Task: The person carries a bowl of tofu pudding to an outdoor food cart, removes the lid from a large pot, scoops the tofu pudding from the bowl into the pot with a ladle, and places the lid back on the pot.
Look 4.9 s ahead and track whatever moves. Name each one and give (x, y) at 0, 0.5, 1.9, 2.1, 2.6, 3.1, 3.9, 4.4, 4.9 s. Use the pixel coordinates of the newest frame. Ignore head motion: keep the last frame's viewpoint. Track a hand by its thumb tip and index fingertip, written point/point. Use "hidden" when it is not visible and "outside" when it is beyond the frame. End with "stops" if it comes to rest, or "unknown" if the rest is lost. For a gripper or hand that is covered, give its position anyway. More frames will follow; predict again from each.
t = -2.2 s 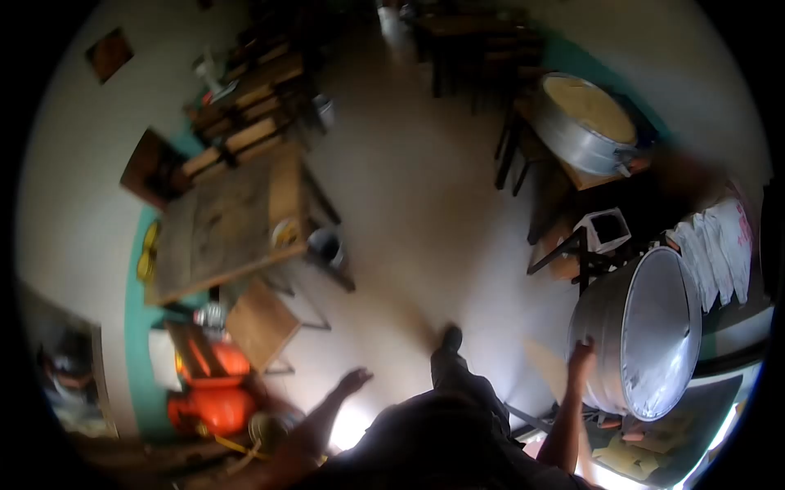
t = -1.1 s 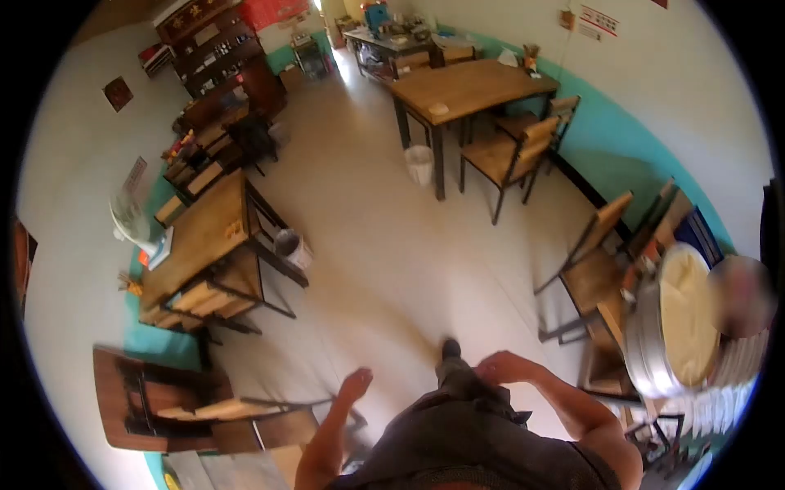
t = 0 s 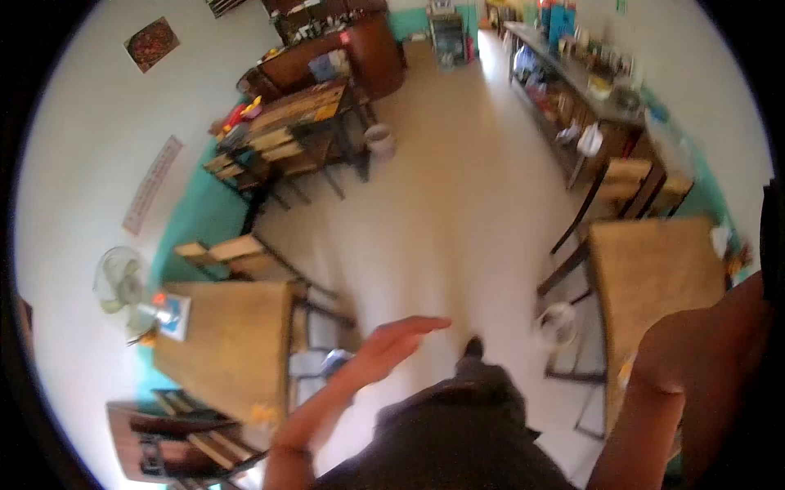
left hand: (426, 341)/(445, 328) outside outside outside outside (470, 28)/(471, 33) (478, 21)/(479, 26) (478, 16)/(479, 20) (473, 12)/(473, 16)

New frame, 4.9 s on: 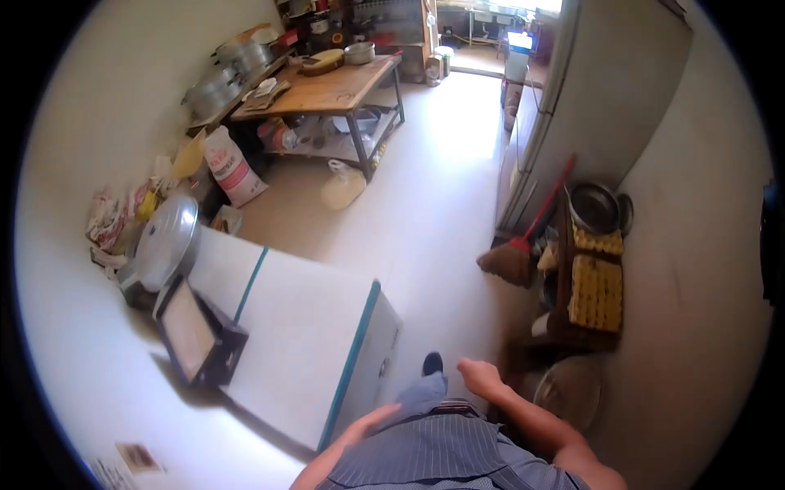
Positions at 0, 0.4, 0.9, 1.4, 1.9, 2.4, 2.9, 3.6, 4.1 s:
metal bowl of tofu pudding: (359, 53) (359, 53) (359, 53) (359, 53) (359, 53) (360, 53) (360, 48) (399, 55) (447, 87)
left hand: (393, 408)/(394, 406) (426, 282)/(426, 288) (412, 193)/(410, 197) (401, 120)/(399, 127) (392, 61)/(395, 67) (359, 57)/(364, 65) (365, 58)/(365, 60) (418, 63)/(414, 67) (458, 88)/(458, 97)
right hand: (461, 367)/(463, 368) (521, 293)/(521, 301) (489, 168)/(485, 170) (475, 131)/(478, 136) (465, 88)/(466, 89) (450, 78)/(451, 82) (447, 70)/(447, 72) (424, 74)/(425, 74) (406, 96)/(408, 96)

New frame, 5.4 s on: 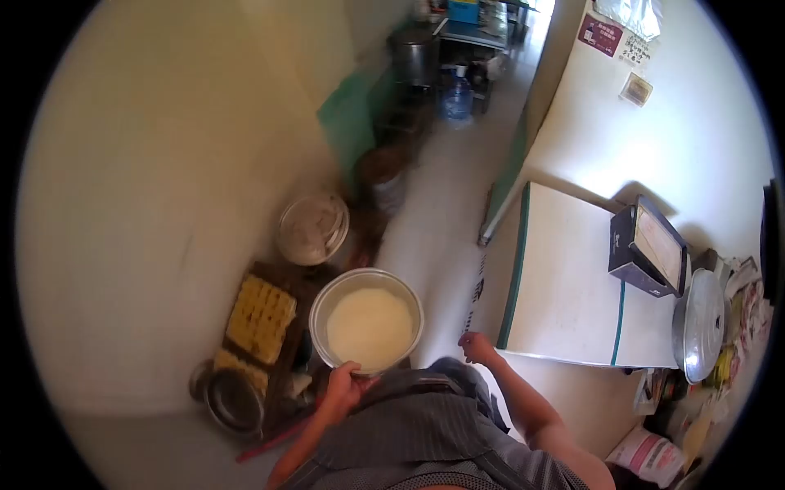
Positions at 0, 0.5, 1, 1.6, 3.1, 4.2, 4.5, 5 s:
metal bowl of tofu pudding: (367, 321) (423, 142) (443, 65) (491, 35) (552, 16) (550, 2) stops
left hand: (358, 365)/(363, 357) (407, 178)/(409, 180) (431, 84)/(433, 91) (480, 46)/(480, 49) (550, 21)/(550, 24) (549, 5)/(549, 8) (548, 2)/(548, 4) outside/(548, 0)
right hand: (462, 344)/(459, 343) (470, 211)/(472, 219) (483, 136)/(486, 139) (510, 108)/(510, 111) (580, 54)/(581, 55) (568, 24)/(568, 25) (572, 30)/(572, 30) (561, 11)/(561, 13)

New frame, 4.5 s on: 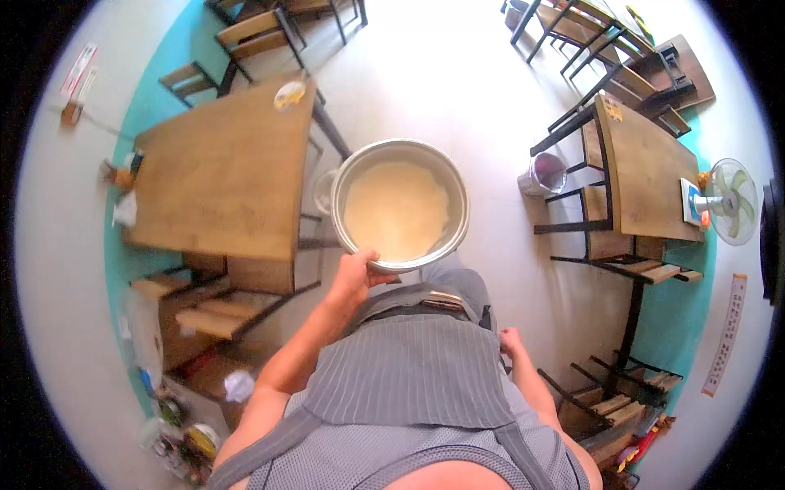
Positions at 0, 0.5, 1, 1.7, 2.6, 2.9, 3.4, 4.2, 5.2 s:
metal bowl of tofu pudding: (400, 205) (429, 33) outside outside outside outside outside outside outside
left hand: (375, 253)/(382, 251) (418, 50)/(420, 57) outside outside outside outside outside outside outside
right hand: (497, 332)/(496, 337) (498, 83)/(496, 95) outside outside outside outside outside outside outside

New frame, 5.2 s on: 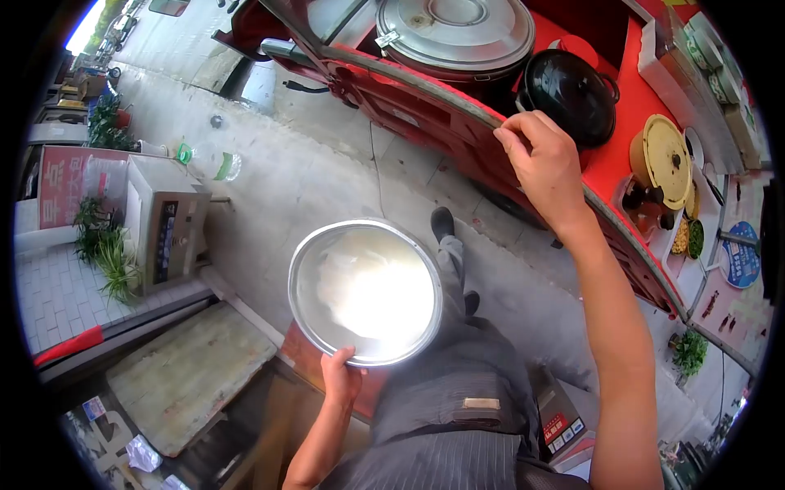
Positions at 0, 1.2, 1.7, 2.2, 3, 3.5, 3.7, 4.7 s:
metal bowl of tofu pudding: (365, 292) (366, 193) hidden hidden (451, 134) (427, 137) (419, 146) (476, 87)
large metal pot lid: (454, 24) outside hidden hidden (535, 13) outside stops
metal ladle with dark handle: (704, 174) (704, 174) (704, 174) (704, 174) (704, 174) (703, 179) (702, 181) (631, 39)
left hand: (349, 346)/(351, 339) (345, 241)/(347, 237) unknown
right hand: (502, 132)/(512, 133) outside unknown

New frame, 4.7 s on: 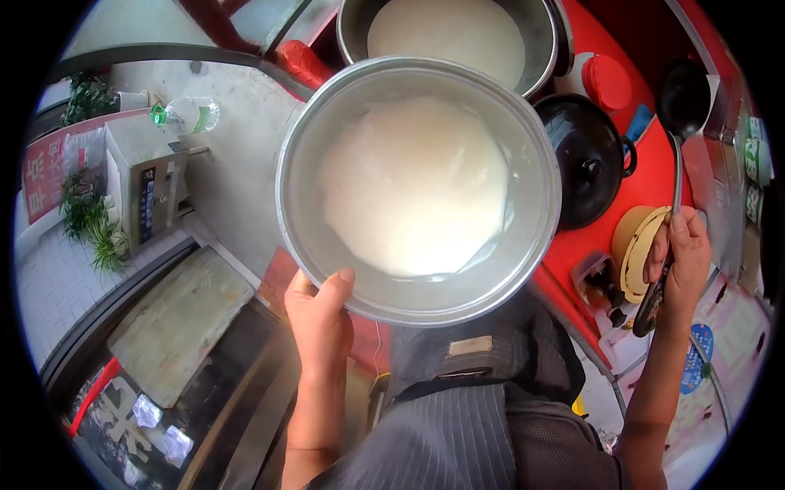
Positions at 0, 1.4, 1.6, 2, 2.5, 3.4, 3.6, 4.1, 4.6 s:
metal bowl of tofu pudding: (418, 191) (405, 186) (417, 188) (423, 199) (424, 201) (407, 188) (403, 190) (393, 191) (420, 186)
metal ladle with dark handle: (678, 178) (466, 213) (512, 30) (453, 18) (419, 34) (425, 177) (409, 181) (452, 244) (481, 16)
left hand: (344, 270)/(344, 253) (357, 274)/(357, 258) (358, 280)/(357, 269) (358, 286)/(359, 280) (356, 286)/(357, 283) (361, 277)/(362, 263) (361, 275)/(364, 262) (348, 274)/(357, 257) (340, 275)/(356, 266)
right hand: (676, 213)/(664, 218) (540, 252)/(521, 247) (599, 71)/(577, 79) (476, 22)/(473, 28) (440, 40)/(439, 44) (497, 222)/(475, 197) (472, 214)/(455, 193) (501, 255)/(490, 255) (563, 52)/(542, 58)

